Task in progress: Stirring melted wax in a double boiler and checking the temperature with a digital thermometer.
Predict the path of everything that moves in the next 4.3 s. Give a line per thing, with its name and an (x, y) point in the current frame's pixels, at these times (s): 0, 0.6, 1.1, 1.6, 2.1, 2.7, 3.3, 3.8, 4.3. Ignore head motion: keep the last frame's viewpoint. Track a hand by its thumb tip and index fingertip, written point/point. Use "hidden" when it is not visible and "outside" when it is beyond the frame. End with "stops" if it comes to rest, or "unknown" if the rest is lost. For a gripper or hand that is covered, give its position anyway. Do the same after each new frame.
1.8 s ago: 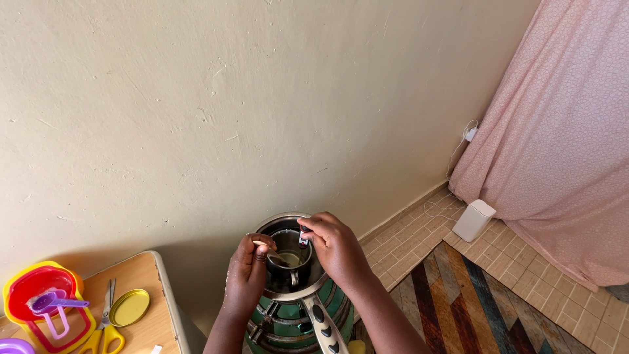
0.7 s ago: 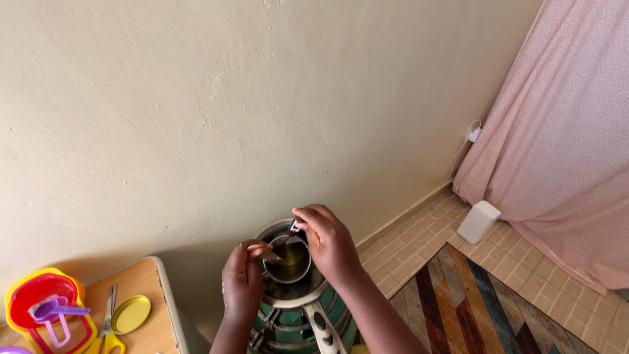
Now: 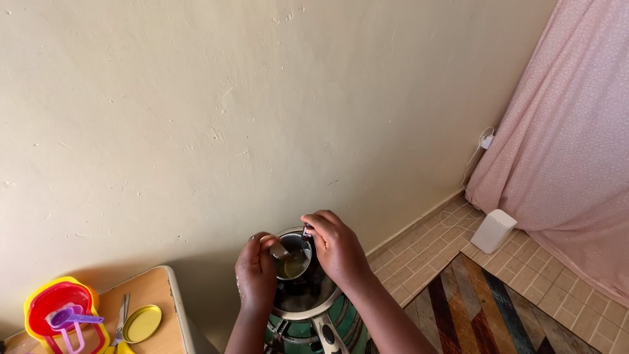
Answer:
digital probe thermometer: (308, 233) (297, 235) (302, 238) (307, 243) (304, 245) (317, 250) (323, 260) (323, 259) (322, 249)
wooden stirring stick: (278, 250) (287, 242) (289, 244) (291, 250) (287, 250) (284, 264) (293, 274) (294, 271) (300, 277)
small steel cup: (293, 258) (295, 259) (298, 259) (301, 265) (298, 268) (300, 264) (303, 271) (303, 267) (299, 262)
left hand: (263, 246)/(277, 242) (277, 231)/(288, 230) (279, 232)/(290, 230) (283, 244)/(294, 238) (282, 248)/(290, 252) (280, 264)/(291, 263) (281, 284)/(300, 274) (280, 281)/(300, 273) (287, 290)/(308, 279)
right hand: (313, 230)/(302, 219) (296, 228)/(290, 218) (310, 235)/(299, 225) (311, 239)/(304, 235) (309, 249)/(299, 245) (318, 254)/(312, 253) (326, 266)/(318, 261) (325, 266)/(318, 263) (322, 253)/(315, 242)

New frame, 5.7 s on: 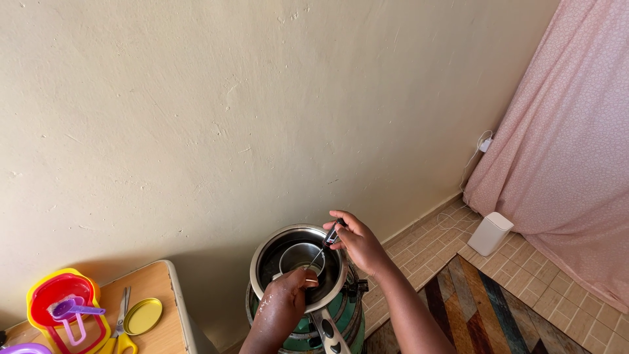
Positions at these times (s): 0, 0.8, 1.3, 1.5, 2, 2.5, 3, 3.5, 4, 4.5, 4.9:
digital probe thermometer: (331, 235) (333, 236) (332, 236) (332, 236) (336, 236) (336, 237) (333, 237) (357, 228) (388, 216) (368, 226) (371, 227)
right hand: (337, 223)/(329, 213) (339, 225)/(338, 217) (338, 224)/(339, 214) (339, 225)/(340, 214) (343, 225)/(343, 214) (342, 227)/(343, 215) (339, 227)/(339, 215) (369, 225)/(371, 211) (417, 222)/(418, 214) (402, 235)/(401, 226) (397, 231)/(400, 221)

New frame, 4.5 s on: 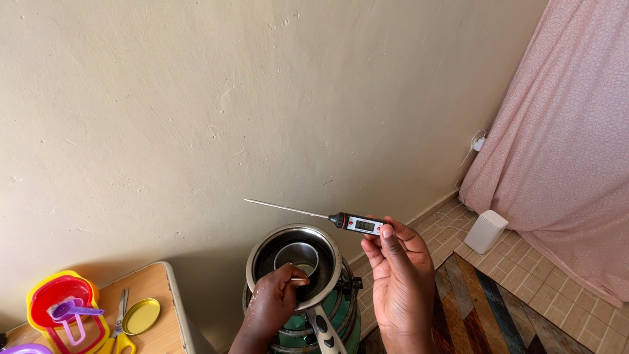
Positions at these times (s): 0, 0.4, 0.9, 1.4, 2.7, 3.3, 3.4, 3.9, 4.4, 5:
digital probe thermometer: (356, 223) (360, 225) (325, 234) (321, 233) (318, 240) stops
right hand: (389, 231)/(388, 223) (385, 227)/(388, 219) (332, 225)/(333, 213) (330, 225)/(332, 213) (324, 231)/(326, 221) (324, 232)/(325, 221) (324, 232)/(326, 221) (322, 234)/(324, 222) (324, 234)/(326, 222) (328, 236)/(330, 224)

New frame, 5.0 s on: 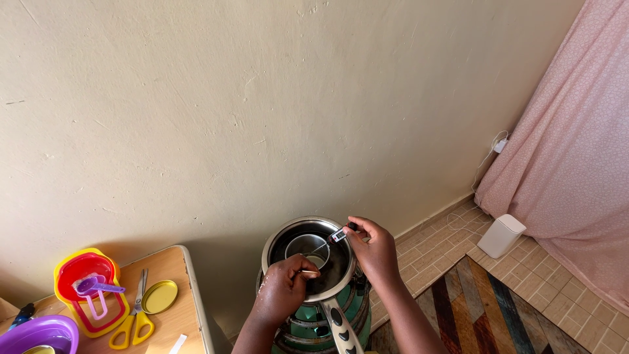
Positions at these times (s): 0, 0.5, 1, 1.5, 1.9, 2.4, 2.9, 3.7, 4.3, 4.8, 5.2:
right hand: (346, 230)/(348, 218) (347, 241)/(351, 225) (352, 248)/(354, 226) (352, 247)/(353, 226) (352, 244)/(351, 229) (353, 246)/(350, 225) (349, 248)/(349, 227) (354, 244)/(346, 225) (352, 242)/(354, 226) (356, 240)/(351, 225) (357, 240)/(352, 225)

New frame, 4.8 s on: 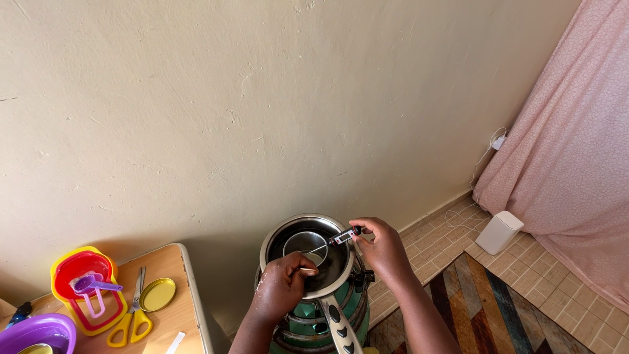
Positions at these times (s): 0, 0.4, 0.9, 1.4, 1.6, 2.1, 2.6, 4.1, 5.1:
digital probe thermometer: (341, 238) (341, 237) (342, 237) (338, 221) stops
right hand: (354, 237)/(349, 222) (355, 237)/(350, 222) (356, 238)/(349, 222) (353, 216)/(341, 208) (346, 212)/(335, 203) (346, 217)/(336, 204) (371, 220)/(369, 203) (319, 336)/(343, 320) (311, 328)/(340, 316)

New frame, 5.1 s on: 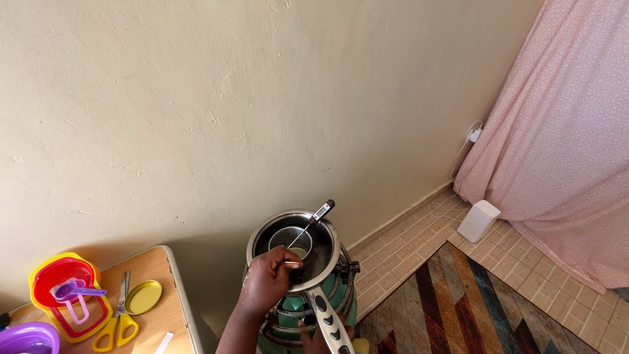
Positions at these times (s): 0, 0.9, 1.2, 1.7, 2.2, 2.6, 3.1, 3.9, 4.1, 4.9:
right hand: (301, 322)/(328, 309) (345, 198)/(345, 195) (329, 201)/(327, 197) (332, 202)/(327, 198) stops

